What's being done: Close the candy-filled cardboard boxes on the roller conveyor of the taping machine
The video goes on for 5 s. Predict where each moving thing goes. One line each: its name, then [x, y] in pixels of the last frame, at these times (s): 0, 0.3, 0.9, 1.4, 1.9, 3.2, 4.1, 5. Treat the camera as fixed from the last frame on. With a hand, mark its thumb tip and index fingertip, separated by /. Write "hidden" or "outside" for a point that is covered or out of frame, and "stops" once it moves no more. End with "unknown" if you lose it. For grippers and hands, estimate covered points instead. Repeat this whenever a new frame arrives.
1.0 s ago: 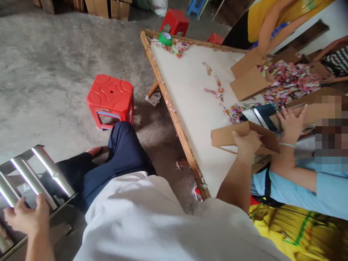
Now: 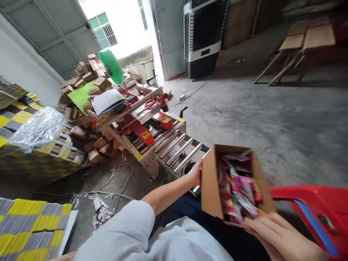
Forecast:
brown cardboard candy box: [235, 185] [190, 160] [191, 156] [191, 159] [193, 159] [155, 124] hidden hidden
left hand: [203, 157]/[215, 168] [171, 149]/[171, 149] [173, 143]/[178, 144] [184, 151]/[181, 139] [183, 153]/[188, 142] [193, 168]/[189, 154] unknown
right hand: [248, 215]/[232, 215] [214, 161]/[207, 168] [182, 162]/[179, 166] [195, 149]/[192, 145] [184, 173]/[186, 156] [255, 206]/[258, 207] unknown

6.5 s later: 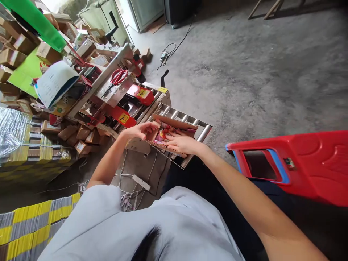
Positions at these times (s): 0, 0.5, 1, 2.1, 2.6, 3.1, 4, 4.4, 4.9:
brown cardboard candy box: [171, 136] [170, 138] [166, 135] [133, 107] hidden hidden hidden hidden hidden
brown cardboard candy box: hidden hidden hidden hidden hidden hidden [241, 163] [172, 137] [175, 135]
left hand: [148, 139]/[158, 128] [159, 132]/[158, 128] [174, 140]/[167, 119] [183, 124]/[184, 115] [210, 140]/[209, 132] [252, 180]/[256, 173] [205, 135]/[219, 145] [147, 123]/[149, 119] [159, 141]/[163, 134]
right hand: [167, 145]/[160, 143] [172, 128]/[171, 123] [171, 146]/[168, 135] unknown

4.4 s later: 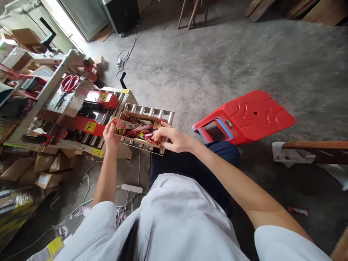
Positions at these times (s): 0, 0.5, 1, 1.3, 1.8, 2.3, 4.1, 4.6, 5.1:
brown cardboard candy box: hidden hidden hidden hidden hidden hidden hidden outside [151, 122]
left hand: [115, 125]/[116, 121] [131, 138]/[133, 131] [135, 130]/[133, 120] [145, 130]/[148, 124] [146, 127]/[147, 129] [137, 131]/[136, 129] unknown
right hand: [161, 141]/[155, 142] [139, 138]/[140, 141] [145, 136]/[141, 124] [142, 137]/[144, 131] [146, 122]/[144, 108] [148, 140]/[144, 128] unknown

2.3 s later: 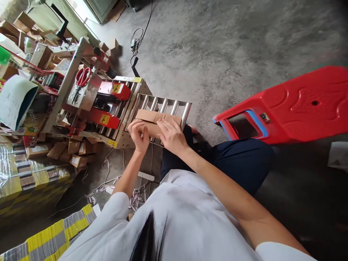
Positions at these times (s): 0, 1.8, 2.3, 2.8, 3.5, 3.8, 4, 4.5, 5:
brown cardboard candy box: hidden hidden hidden [160, 117] [151, 121] [155, 125] [157, 122] [157, 126] [159, 126]

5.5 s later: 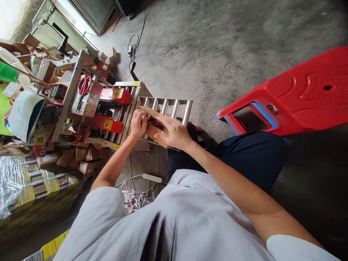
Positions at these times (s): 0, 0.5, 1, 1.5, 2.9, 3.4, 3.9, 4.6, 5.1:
brown cardboard candy box: [155, 127] [158, 127] [152, 127] [126, 112] hidden hidden hidden hidden hidden
brown cardboard candy box: hidden hidden hidden hidden hidden outside [185, 129] [124, 114] [155, 113]
left hand: [146, 117]/[148, 118] [151, 114]/[155, 110] [179, 150]/[175, 122] [141, 115]/[137, 102] unknown
right hand: [153, 136]/[155, 118] [156, 143]/[158, 123] [163, 147]/[163, 124] [189, 132]/[191, 122] unknown

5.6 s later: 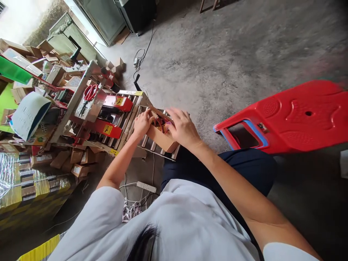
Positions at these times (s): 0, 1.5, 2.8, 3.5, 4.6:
right hand: [167, 123]/[163, 109] [161, 146]/[162, 127] [327, 221]/[331, 210] unknown

